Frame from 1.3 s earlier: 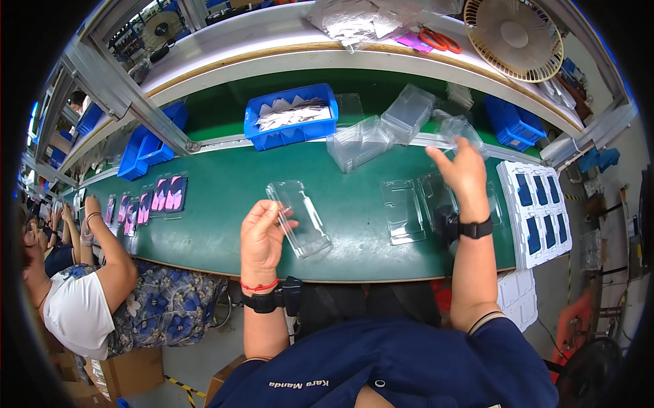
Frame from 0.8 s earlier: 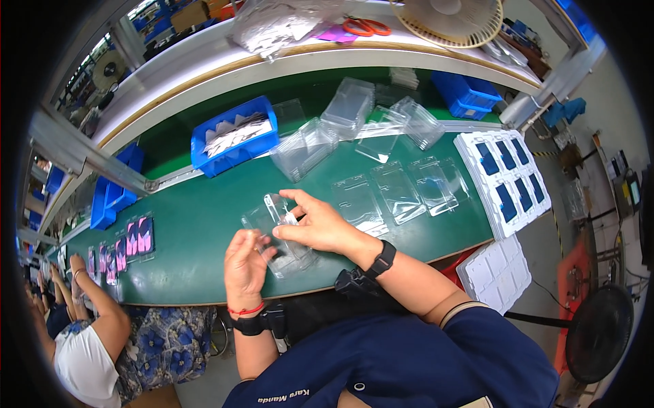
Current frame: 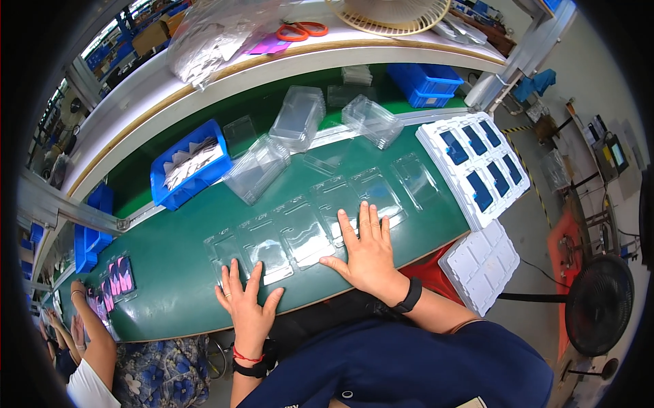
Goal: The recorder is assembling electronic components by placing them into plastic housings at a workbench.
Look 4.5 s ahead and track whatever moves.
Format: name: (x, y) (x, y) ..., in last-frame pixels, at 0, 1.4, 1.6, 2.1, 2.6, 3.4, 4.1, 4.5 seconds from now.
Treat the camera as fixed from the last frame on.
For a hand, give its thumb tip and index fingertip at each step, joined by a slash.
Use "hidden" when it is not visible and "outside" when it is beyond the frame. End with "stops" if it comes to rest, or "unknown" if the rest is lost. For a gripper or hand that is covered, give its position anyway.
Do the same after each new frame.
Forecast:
clear plastic housing: (227, 256) (242, 247) stops
clear plastic housing: (266, 249) (281, 238) stops
blue L-shaped battery: (512, 168) (497, 166) (498, 164) (477, 173) (487, 125) (470, 121) (449, 128) (447, 128)
left hand: (280, 292)/(259, 266) (262, 276)/(248, 266) (261, 279)/(248, 270) (260, 278)/(250, 270) (250, 281)/(241, 275) (247, 278)/(238, 270) (247, 279)/(239, 274) (249, 280)/(243, 276)
right hand: (326, 259)/(346, 211) (487, 177)/(498, 167) (487, 174)/(502, 160) (464, 188)/(479, 176) (480, 132)/(491, 129) (461, 132)/(474, 127) (446, 139)/(456, 131) (440, 142)/(451, 136)

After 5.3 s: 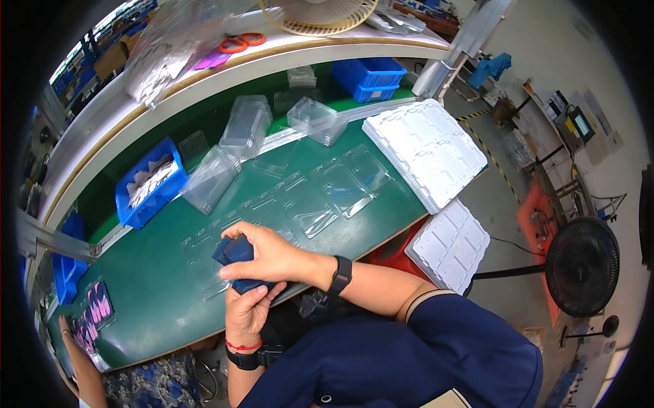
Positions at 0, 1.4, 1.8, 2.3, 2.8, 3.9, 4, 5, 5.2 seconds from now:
blue L-shaped battery: (239, 253) (201, 266) stops
blue L-shaped battery: hidden (213, 288) (246, 242) (227, 243) stops
blue L-shaped battery: hidden (209, 295) (225, 289) (258, 251) (277, 229) (255, 224) stops
blue L-shaped battery: hidden (197, 305) (209, 297) (235, 276) (253, 254) (288, 212) stops
blue L-shaped battery: hidden (189, 309) (201, 300) (220, 282) (232, 264) (273, 259) stops
blue L-shaped battery: hidden (185, 308) (197, 300) (211, 281) (217, 267) (245, 261) stops
left hand: (263, 289)/(255, 259) (219, 309)/(214, 293) (232, 308)/(224, 284) (249, 291)/(240, 269) (251, 276)/(245, 254) (272, 282)/(263, 246) (266, 281)/(261, 247) (266, 283)/(255, 244) (267, 283)/(254, 243)
right hand: (227, 272)/(228, 235) (219, 281)/(224, 271) (251, 235)/(255, 217) (263, 245)/(267, 243) (281, 232)/(292, 230) (291, 252)/(298, 253) stops

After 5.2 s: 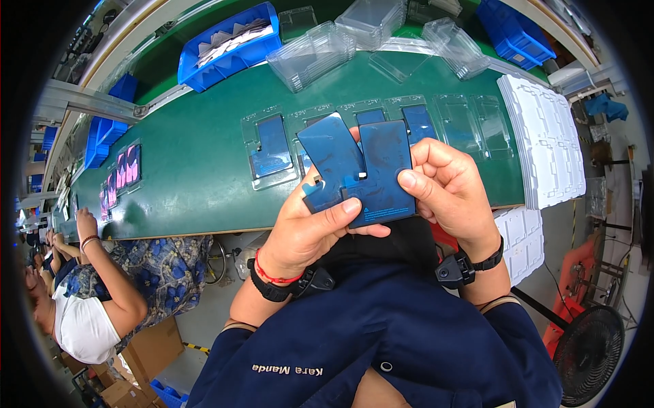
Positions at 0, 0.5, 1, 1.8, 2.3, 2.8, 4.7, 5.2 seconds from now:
blue L-shaped battery: (384, 171) (383, 170) (384, 172) (385, 170) (386, 168) (455, 148) hidden (478, 137)
blue L-shaped battery: (332, 160) (331, 158) (333, 159) (332, 159) (334, 155) (316, 157) hidden (314, 161)
left hand: (357, 198)/(354, 141) (357, 197)/(352, 140) (358, 201)/(356, 141) (359, 198)/(355, 140) (361, 198)/(358, 140) (334, 183)/(329, 132) unknown
right hand: (402, 175)/(411, 180) (402, 172)/(408, 178) (402, 169)/(410, 180) (402, 172)/(407, 177) (402, 169)/(406, 175) (450, 138)/(434, 149) unknown

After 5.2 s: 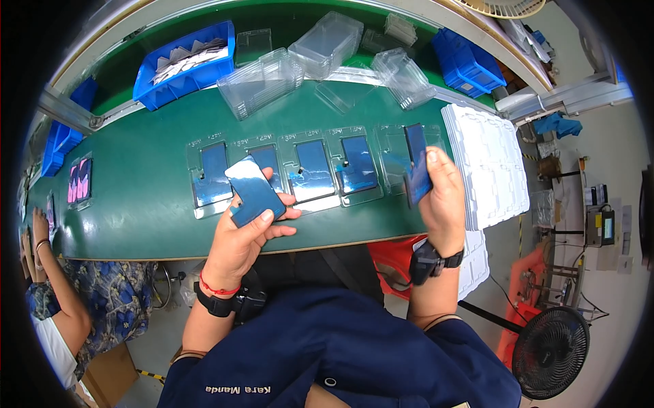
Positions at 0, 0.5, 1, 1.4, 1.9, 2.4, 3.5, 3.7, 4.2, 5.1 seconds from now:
clear plastic housing: (209, 175) (209, 175) (209, 175) (209, 175) (204, 166) hidden (146, 174) stops
clear plastic housing: (262, 165) (262, 165) (262, 165) (262, 165) (256, 175) (179, 179) stops
clear plastic housing: (432, 141) (432, 141) (434, 151) (435, 159) (419, 166) (367, 163) (366, 162) (362, 158) stops
blue L-shaped battery: (213, 174) (213, 174) (213, 174) (213, 174) (206, 164) hidden (147, 175) stops
blue L-shaped battery: (265, 166) (265, 166) (265, 166) (265, 166) (258, 173) (179, 178) stops
blue L-shaped battery: (417, 165) (396, 163) (312, 168) stops
blue L-shaped battery: (253, 192) (270, 180) (422, 151) (437, 160) (420, 164) (369, 164) (366, 162) stops
white triangular pick: hidden hidden hidden hidden hidden hidden (157, 42) (168, 91) (151, 166) (146, 172)
white triangular pick: hidden hidden hidden hidden hidden hidden hidden hidden (148, 216) (174, 185)
left hand: (271, 210)/(267, 172) (285, 201)/(283, 162) (358, 215)/(355, 167) (301, 210)/(305, 192) (254, 206)/(238, 173) (173, 157)/(167, 132) (161, 55)/(165, 58) (170, 104)/(178, 106) (158, 213)/(156, 194) (196, 206)/(183, 175)
right hand: (432, 153)/(415, 156) (407, 160)/(424, 159) (436, 162)/(435, 159) (446, 171)/(451, 163) (410, 182)/(426, 167) (355, 187)/(372, 160) (351, 174)/(363, 143) (241, 136)/(245, 95) (154, 153)/(157, 145) (200, 179)/(208, 175)

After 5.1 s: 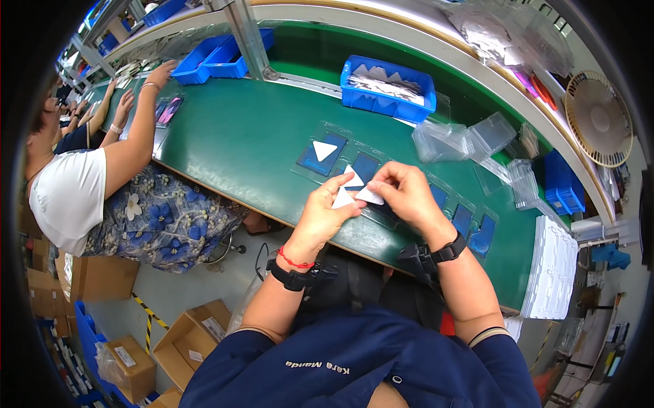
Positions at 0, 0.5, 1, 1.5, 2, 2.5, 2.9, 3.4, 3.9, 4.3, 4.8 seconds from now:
clear plastic housing: (321, 153) (321, 153) (321, 153) (321, 153) (321, 153) (321, 153) (321, 153) (222, 124) hidden hidden hidden
clear plastic housing: (358, 173) (358, 173) (358, 173) (358, 173) (358, 173) (358, 173) (357, 176) (239, 140) hidden hidden hidden
clear plastic housing: (396, 194) (396, 194) (396, 194) (396, 194) (396, 194) (396, 194) (402, 193) (270, 146) (236, 130) (278, 130) hidden
clear plastic housing: (425, 210) (425, 210) (425, 210) (425, 210) (425, 210) (425, 210) (425, 210) (305, 152) (252, 143) (268, 142) (268, 142)
clear plastic housing: (460, 221) (460, 221) (460, 221) (460, 221) (460, 221) (460, 221) (460, 221) (332, 175) (302, 143) stops
clear plastic housing: (482, 235) (482, 235) (482, 235) (482, 235) (482, 235) (482, 235) (478, 236) (370, 186) hidden hidden hidden
blue L-shaped battery: (322, 154) (322, 154) (322, 154) (322, 154) (322, 154) (322, 154) (322, 154) (222, 124) hidden hidden hidden
blue L-shaped battery: (361, 171) (361, 171) (361, 171) (361, 171) (361, 171) (361, 171) (359, 174) (240, 138) hidden hidden hidden
blue L-shaped battery: (399, 193) (399, 193) (399, 193) (399, 193) (399, 193) (399, 193) (404, 190) (272, 145) (237, 131) (278, 130) hidden
blue L-shaped battery: (426, 209) (426, 209) (426, 209) (426, 209) (426, 209) (426, 209) (426, 209) (306, 152) (253, 144) (268, 142) (268, 142)
blue L-shaped battery: (461, 221) (461, 221) (461, 221) (461, 221) (461, 221) (461, 221) (461, 221) (333, 176) (302, 143) stops
blue L-shaped battery: (482, 235) (482, 235) (482, 235) (482, 235) (482, 235) (482, 235) (477, 236) (371, 185) hidden hidden hidden
white triangular pick: (323, 150) (323, 150) (323, 150) (323, 150) (323, 150) (323, 150) (323, 150) (224, 122) hidden hidden hidden
white triangular pick: (352, 177) (352, 177) (352, 177) (352, 177) (352, 177) (352, 177) (350, 178) (233, 142) hidden hidden hidden
white triangular pick: (369, 195) (393, 196) (393, 196) (393, 196) (393, 196) (393, 196) (396, 196) (270, 147) (238, 135) (278, 135) hidden
white triangular pick: hidden (413, 204) (430, 212) (430, 212) (430, 212) (430, 212) (430, 212) (306, 156) (251, 147) (266, 144) (266, 144)
white triangular pick: (342, 199) (381, 210) (449, 219) (456, 229) (456, 229) (456, 229) (456, 229) (331, 177) (299, 143) stops
white triangular pick: hidden hidden hidden hidden (388, 83) (480, 233) (477, 238) (372, 186) hidden hidden hidden
white six-slot tray: (552, 268) (552, 268) (552, 268) (552, 268) (552, 268) (552, 268) (552, 268) (552, 268) (552, 268) (556, 272) (583, 314)
left hand: (356, 205)/(351, 174) (393, 218)/(393, 183) (415, 227)/(431, 177) (378, 96)/(383, 86) (387, 81)/(385, 83) (427, 222)/(429, 207) (404, 229)/(399, 191) (288, 176)/(279, 146) (218, 153)/(215, 133) (411, 261)/(419, 248) (412, 259)/(418, 251)
right hand: (372, 187)/(378, 188) (412, 202)/(418, 204) (447, 229)/(450, 223) (438, 254)/(456, 229) (443, 252)/(464, 229) (477, 233)/(482, 227) (486, 235)/(490, 231) (390, 181)/(391, 179) (455, 202)/(461, 189) (530, 259)/(537, 258) (564, 344)/(576, 329)

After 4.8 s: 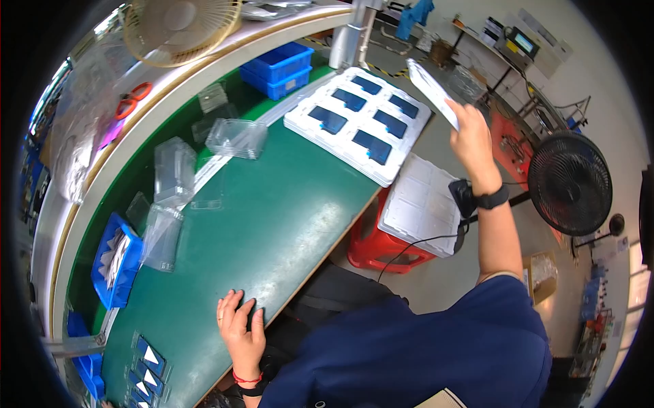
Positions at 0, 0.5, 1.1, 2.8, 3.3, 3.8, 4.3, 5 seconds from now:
white six-slot tray: (433, 93) (428, 204) (427, 203) (431, 204) (426, 202) stops
right hand: (459, 129)/(448, 108) (413, 238)/(414, 218) (409, 242)/(412, 218) (394, 201)/(413, 191) (432, 244)/(430, 236) (436, 249)/(433, 242) (433, 246)/(431, 239) (438, 241)/(439, 232)

